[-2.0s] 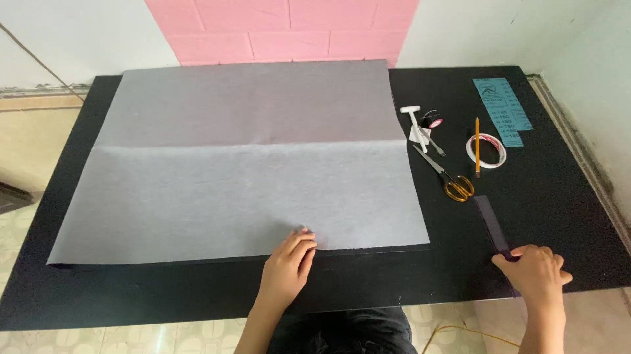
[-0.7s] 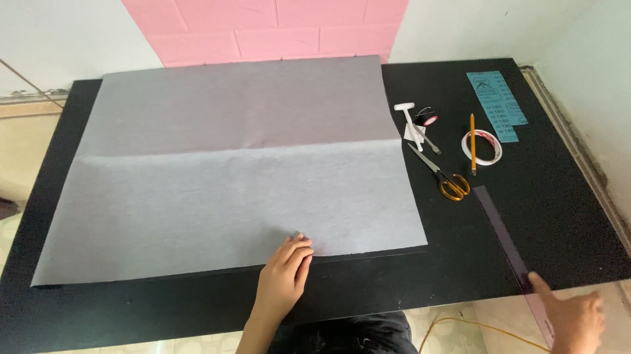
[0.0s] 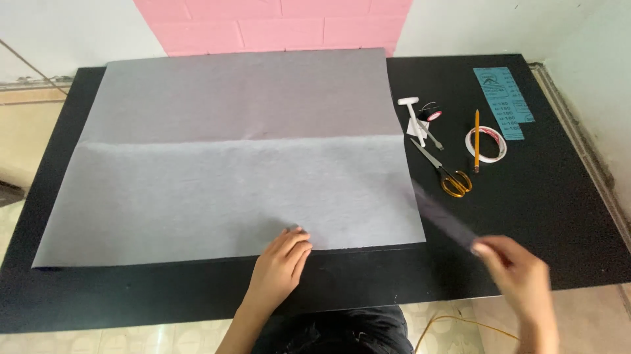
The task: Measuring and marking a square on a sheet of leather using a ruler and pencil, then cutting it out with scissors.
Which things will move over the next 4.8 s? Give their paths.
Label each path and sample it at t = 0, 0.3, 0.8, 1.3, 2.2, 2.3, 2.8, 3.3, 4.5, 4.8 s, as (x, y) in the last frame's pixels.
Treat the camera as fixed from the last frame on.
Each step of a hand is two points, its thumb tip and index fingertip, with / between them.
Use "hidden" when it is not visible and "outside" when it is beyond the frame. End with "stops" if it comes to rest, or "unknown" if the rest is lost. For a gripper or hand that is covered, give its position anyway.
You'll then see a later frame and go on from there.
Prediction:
translucent purple ruler: (467, 239) (422, 220) (450, 228) (437, 251) (430, 267) (432, 264) (466, 226) (454, 230) stops
left hand: (308, 253)/(310, 248) (348, 262)/(346, 233) (393, 281)/(386, 247) (386, 249)/(383, 222) (391, 247)/(391, 207) (391, 246)/(391, 210) (408, 278)/(399, 252) (409, 275)/(402, 244) (401, 271)/(399, 242) (401, 270)/(400, 242)
right hand: (478, 251)/(476, 247) (434, 225)/(437, 221) (446, 246)/(446, 219) (421, 256)/(432, 249) (411, 247)/(428, 224) (412, 244)/(426, 220) (453, 238)/(436, 216) (442, 240)/(432, 225) (436, 240)/(434, 224) (482, 178)/(487, 166)

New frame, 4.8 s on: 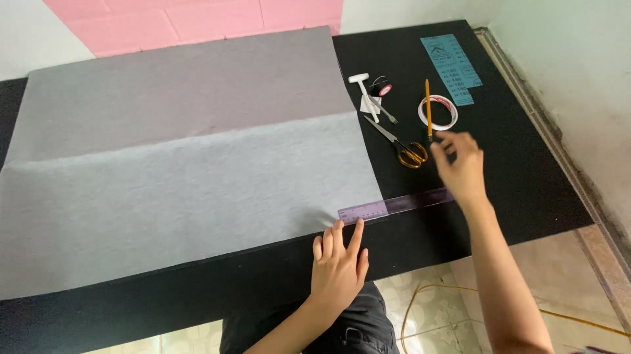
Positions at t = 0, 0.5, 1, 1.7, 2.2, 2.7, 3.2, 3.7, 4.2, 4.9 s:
translucent purple ruler: (412, 202) (412, 202) (412, 202) (412, 201) (411, 201) (415, 203) (392, 167) (391, 171) (408, 166) (405, 187)
yellow pencil: (429, 109) (421, 120) (463, 172) (441, 200) (440, 203) (438, 199) (420, 199) (411, 204) (435, 194) (460, 202)
left hand: (365, 249)/(361, 221) (365, 250)/(361, 222) (364, 250)/(360, 222) (365, 249)/(361, 221) (365, 249)/(360, 221) (358, 249)/(350, 219) (348, 252)/(364, 235) (310, 248)/(318, 242) (271, 237)/(305, 208) (314, 204)/(330, 199)
right hand: (435, 147)/(437, 134) (435, 129)/(441, 133) (438, 188)/(438, 166) (402, 216)/(399, 196) (401, 215)/(398, 197) (399, 209)/(402, 196) (393, 171)/(398, 173) (390, 173)/(397, 177) (432, 156)/(434, 166) (400, 208)/(398, 173)

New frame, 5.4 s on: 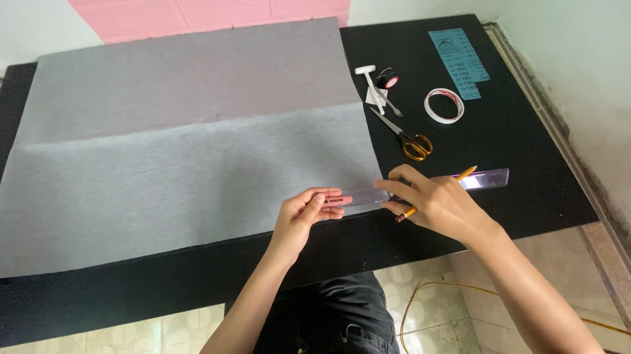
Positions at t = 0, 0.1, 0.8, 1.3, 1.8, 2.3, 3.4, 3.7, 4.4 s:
translucent purple ruler: (412, 190) (413, 190) (414, 183) (423, 183) (424, 174) (418, 173) (389, 188) stops
yellow pencil: (437, 194) (437, 194) (438, 186) (441, 180) (440, 171) (436, 169) (412, 183) (416, 182) (421, 179)
left hand: (323, 194)/(340, 190) (323, 195)/(340, 191) (312, 187)/(329, 176) (266, 220)/(263, 196) (276, 222)/(271, 201) (276, 223)/(271, 202) (316, 199)/(319, 191) (311, 198)/(315, 196) (313, 198)/(317, 191)
right hand: (389, 206)/(381, 190) (388, 206)/(382, 189) (391, 196)/(385, 181) (402, 196)/(389, 174) (396, 181)/(393, 163) (387, 181)/(387, 161) (369, 201)/(365, 185) (375, 202)/(370, 186) (381, 200)/(376, 185)

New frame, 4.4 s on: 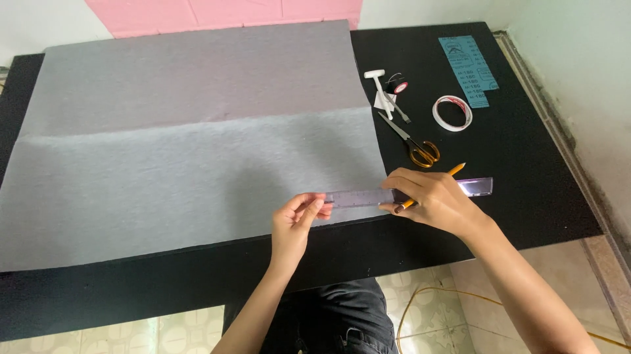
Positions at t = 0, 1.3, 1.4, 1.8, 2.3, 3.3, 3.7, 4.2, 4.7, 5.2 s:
translucent purple ruler: (400, 195) (412, 203) (412, 203) (412, 204) (412, 204) (412, 206) (360, 250) (422, 225) (416, 213) (418, 212)
yellow pencil: (430, 188) (442, 197) (443, 198) (444, 200) (444, 199) (444, 202) (389, 245) (449, 225) (444, 216) (444, 218)
left hand: (320, 203)/(324, 196) (382, 259)/(374, 224) (382, 260)/(374, 224) (382, 260)/(374, 225) (382, 260)/(374, 225) (381, 259)/(371, 222) (335, 236)/(326, 213) (367, 264)/(362, 234) (376, 265)/(361, 230) (375, 264)/(360, 228)
right hand: (389, 207)/(385, 192) (402, 217)/(401, 200) (403, 218)/(400, 199) (404, 218)/(400, 199) (404, 217)/(399, 199) (403, 219)/(402, 203) (339, 250)/(358, 237) (406, 237)/(407, 221) (405, 225)/(403, 209) (405, 224)/(404, 206)

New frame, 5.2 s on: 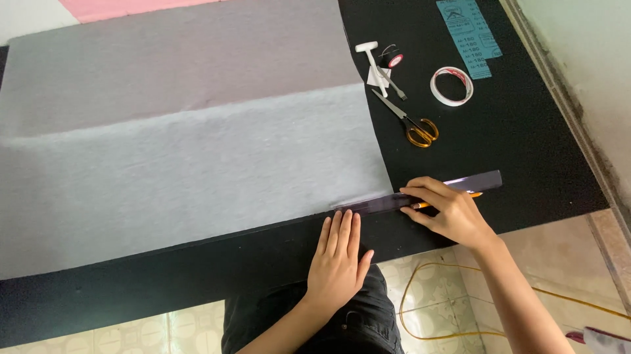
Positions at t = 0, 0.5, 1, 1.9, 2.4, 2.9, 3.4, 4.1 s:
yellow pencil: (446, 201) (445, 199) (446, 199) (445, 200) (446, 199) (446, 200) (446, 200) (445, 165)
left hand: (374, 251)/(357, 216) (374, 250)/(359, 215) (372, 250)/(359, 215) (373, 250)/(359, 215) (373, 250)/(359, 215) (373, 250)/(359, 215) (372, 250)/(359, 215) (389, 274)/(356, 213)
right hand: (405, 209)/(403, 190) (405, 208)/(401, 191) (405, 206)/(401, 189) (405, 206)/(401, 190) (406, 206)/(402, 190) (405, 207)/(402, 191) (405, 207)/(402, 190) (497, 124)/(419, 164)

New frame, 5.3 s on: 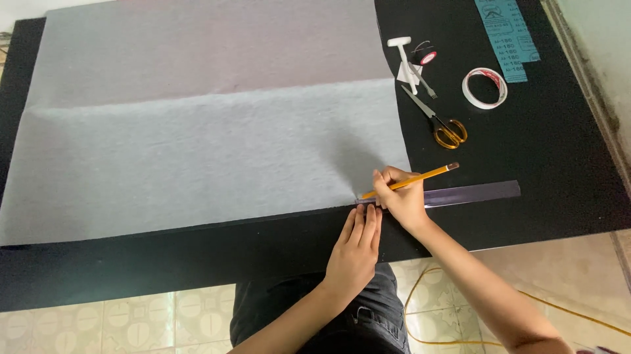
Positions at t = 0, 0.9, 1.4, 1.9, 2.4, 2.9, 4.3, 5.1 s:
translucent purple ruler: (438, 198) (438, 198) (438, 198) (438, 198) (438, 198) (430, 271) (349, 207) (364, 236)
yellow pencil: (408, 182) (409, 181) (409, 180) (408, 181) (465, 202) (449, 295) (418, 224) (389, 189)
left hand: (371, 242)/(380, 211) (370, 242)/(379, 211) (371, 241)/(379, 211) (370, 242)/(379, 211) (371, 243)/(379, 213) (369, 268)/(365, 253) (362, 246)/(352, 188) (347, 215)/(328, 174)
right hand: (374, 171)/(385, 195) (373, 171)/(384, 195) (374, 171)/(386, 194) (375, 170)/(386, 195) (453, 185)/(448, 151) (453, 277)/(430, 266) (405, 204)/(405, 188) (368, 189)/(373, 154)

